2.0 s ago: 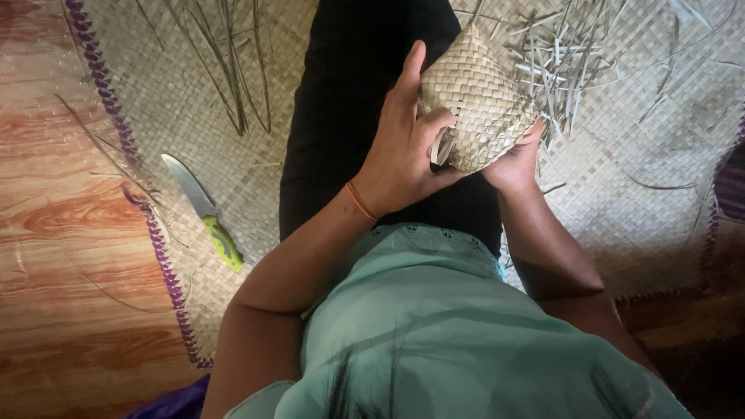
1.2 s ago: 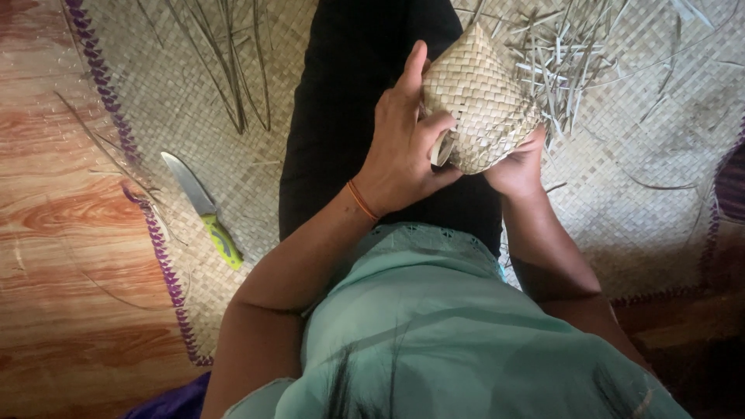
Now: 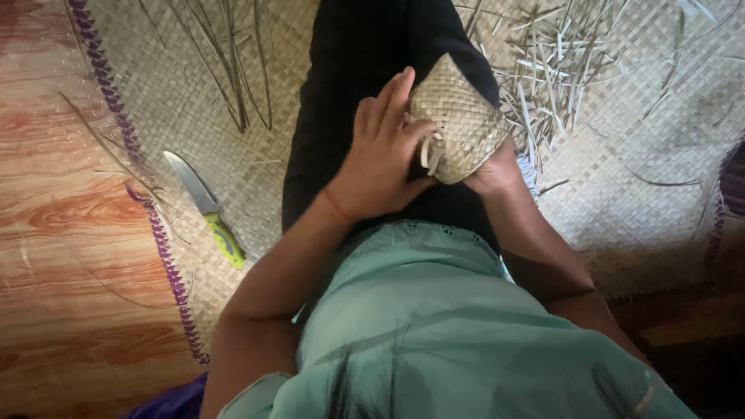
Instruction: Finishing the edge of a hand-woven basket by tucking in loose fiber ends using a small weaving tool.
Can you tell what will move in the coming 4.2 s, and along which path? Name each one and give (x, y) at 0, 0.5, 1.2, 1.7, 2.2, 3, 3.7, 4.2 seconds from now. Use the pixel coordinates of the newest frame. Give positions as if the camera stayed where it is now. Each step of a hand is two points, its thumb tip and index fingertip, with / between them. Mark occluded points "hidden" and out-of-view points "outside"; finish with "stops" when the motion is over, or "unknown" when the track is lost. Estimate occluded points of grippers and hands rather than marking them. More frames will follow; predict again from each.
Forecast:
small woven straw basket: (455, 120) (451, 132) (451, 133) (451, 126) (436, 121) (435, 118) (426, 124) (422, 135)
left hand: (434, 170)/(432, 124) (424, 147)/(439, 131) (425, 153)/(433, 137) (431, 127)/(427, 127) (413, 116)/(416, 114) (425, 129)/(422, 121) (413, 92)/(409, 89) (408, 45)/(404, 37)
right hand: (525, 188)/(499, 153) (519, 192)/(492, 153) (497, 160)/(465, 110) (486, 151)/(451, 94) (437, 149)/(436, 128) (439, 140)/(439, 116) (432, 136)/(426, 118) (433, 141)/(427, 122)

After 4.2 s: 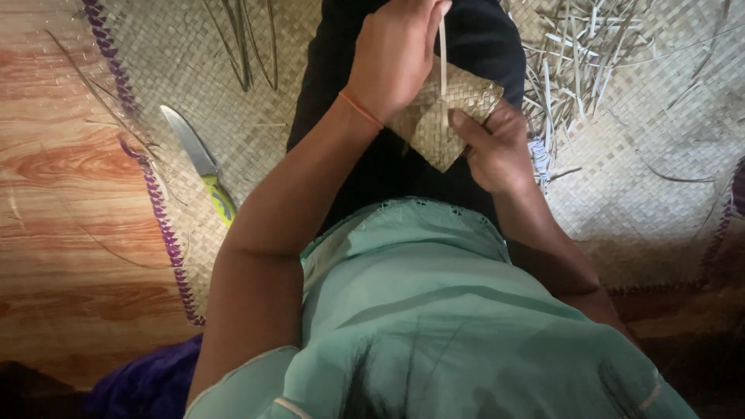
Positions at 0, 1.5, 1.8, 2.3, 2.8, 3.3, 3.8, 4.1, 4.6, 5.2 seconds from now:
small woven straw basket: (445, 111) (450, 105) (455, 99) (462, 93) (491, 37) (514, 29) (533, 27) (536, 27) (529, 28) (497, 36)
left hand: (443, 7)/outside outside outside/(488, 1) outside/(439, 13) (486, 112)/(482, 101) (491, 105)/(487, 109) (502, 106)/(497, 115) (493, 96)/(492, 106) (487, 93)/(481, 105) (477, 79)/(469, 90)
right hand: (457, 119)/(452, 97) (462, 127)/(467, 103) (470, 119)/(470, 96) (448, 112)/(464, 97) (499, 84)/(503, 76) (508, 84)/(519, 68) (515, 82)/(523, 78) (512, 84)/(518, 77) (499, 89)/(517, 67) (484, 103)/(490, 81)

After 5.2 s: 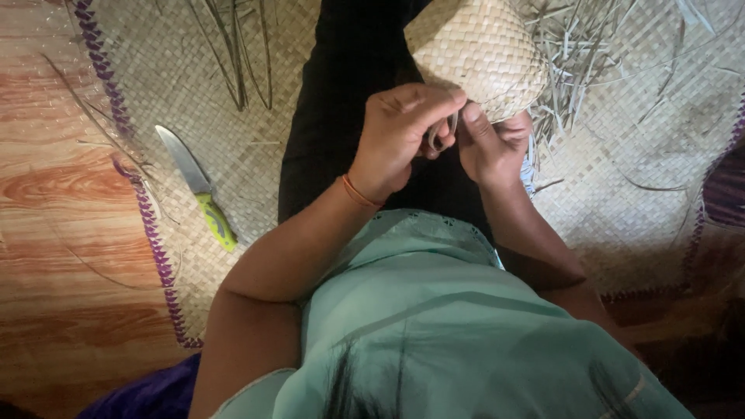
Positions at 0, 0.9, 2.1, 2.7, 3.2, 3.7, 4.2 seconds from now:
small woven straw basket: (480, 55) (460, 88) (476, 90) (481, 99) stops
left hand: (462, 94)/(455, 105) (437, 110)/(439, 49) (462, 140)/(480, 87) (465, 151)/(485, 96) (473, 146)/(484, 94) (478, 166)/(472, 125) (478, 165)/(467, 135)
right hand: (470, 117)/(474, 96) (482, 143)/(478, 104) (517, 162)/(518, 145) (530, 185)/(532, 169) (528, 179)/(531, 165) (526, 180)/(529, 166) (527, 188)/(531, 176)

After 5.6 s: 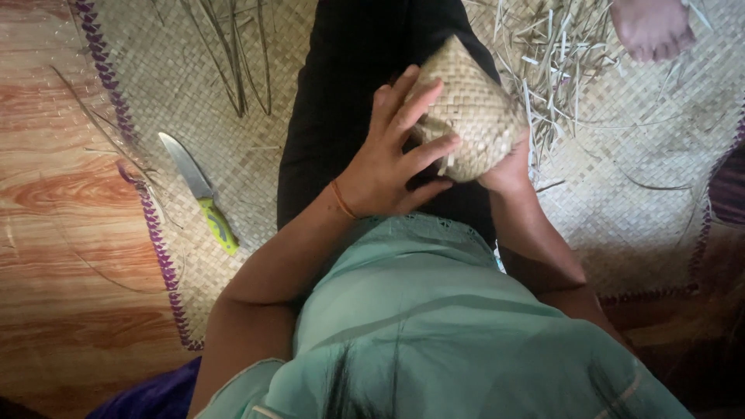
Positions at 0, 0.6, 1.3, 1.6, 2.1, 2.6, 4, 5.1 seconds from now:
small woven straw basket: (464, 109) (464, 128) (447, 116) (451, 111) (436, 123) (434, 127) (455, 122) (455, 116)
left hand: (454, 178)/(460, 143) (444, 143)/(449, 129) (423, 116)/(429, 112) (423, 118)/(431, 108) (398, 40)/(398, 30) (379, 19)/(392, 31) (438, 52)/(435, 44) (447, 50)/(440, 41)
right hand: (514, 198)/(518, 188) (469, 158)/(472, 143) (445, 151)/(450, 128) (449, 148)/(457, 127) (446, 155)/(452, 140) (448, 163)/(449, 142) (440, 153)/(455, 127) (441, 147)/(460, 116)

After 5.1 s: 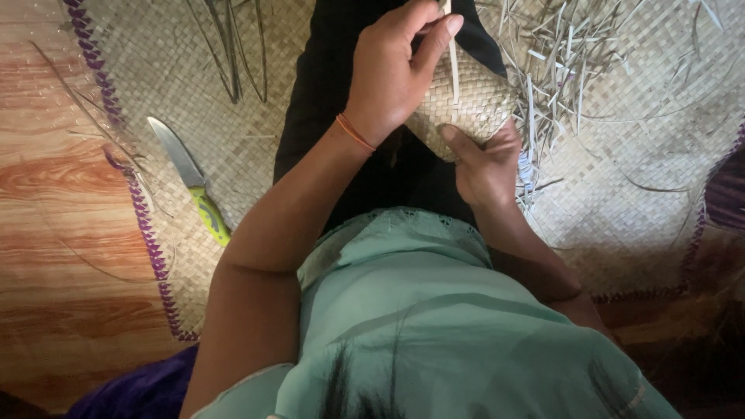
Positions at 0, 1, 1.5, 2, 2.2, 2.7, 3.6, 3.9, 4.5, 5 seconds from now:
small woven straw basket: (461, 101) (452, 80) (455, 96) (441, 111) (440, 112) (442, 94) (441, 95) (443, 93) (447, 110) (445, 109)
left hand: (459, 29)/(452, 18) (462, 159)/(466, 148) (436, 90)/(440, 94) (435, 27)/(427, 32) (440, 28)/(427, 35) (452, 150)/(465, 146) (437, 202)/(437, 202) (452, 158)/(447, 154) (440, 92)/(430, 79) (438, 93)/(428, 88)
right hand: (445, 134)/(466, 101) (457, 130)/(475, 118) (441, 134)/(455, 109) (435, 135)/(448, 105) (435, 135)/(447, 107) (449, 129)/(465, 109) (437, 131)/(462, 107) (440, 130)/(461, 109) (436, 132)/(448, 105) (435, 132)/(446, 104)

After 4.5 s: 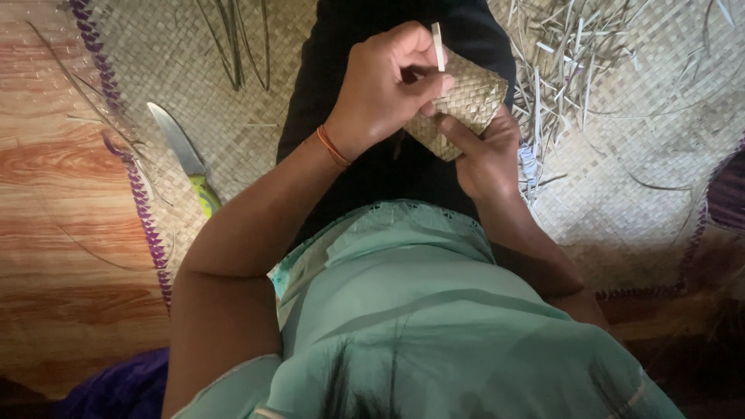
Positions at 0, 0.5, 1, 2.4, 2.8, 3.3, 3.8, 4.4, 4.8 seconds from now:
small woven straw basket: (454, 102) (452, 101) (453, 100) (446, 99) (446, 99) (443, 98) (443, 96) (449, 86) (452, 71)
left hand: (448, 83)/(439, 69) (446, 84)/(437, 78) (444, 83)/(435, 78) (432, 89)/(417, 87) (432, 95)/(420, 88) (431, 95)/(417, 88) (441, 96)/(413, 97) (431, 110)/(439, 89) (440, 176)/(452, 163)
right hand: (442, 125)/(455, 97) (441, 125)/(453, 96) (442, 124)/(455, 95) (437, 121)/(447, 98) (436, 120)/(447, 99) (437, 121)/(445, 96) (440, 119)/(444, 94) (467, 102)/(462, 99) (479, 86)/(477, 88)

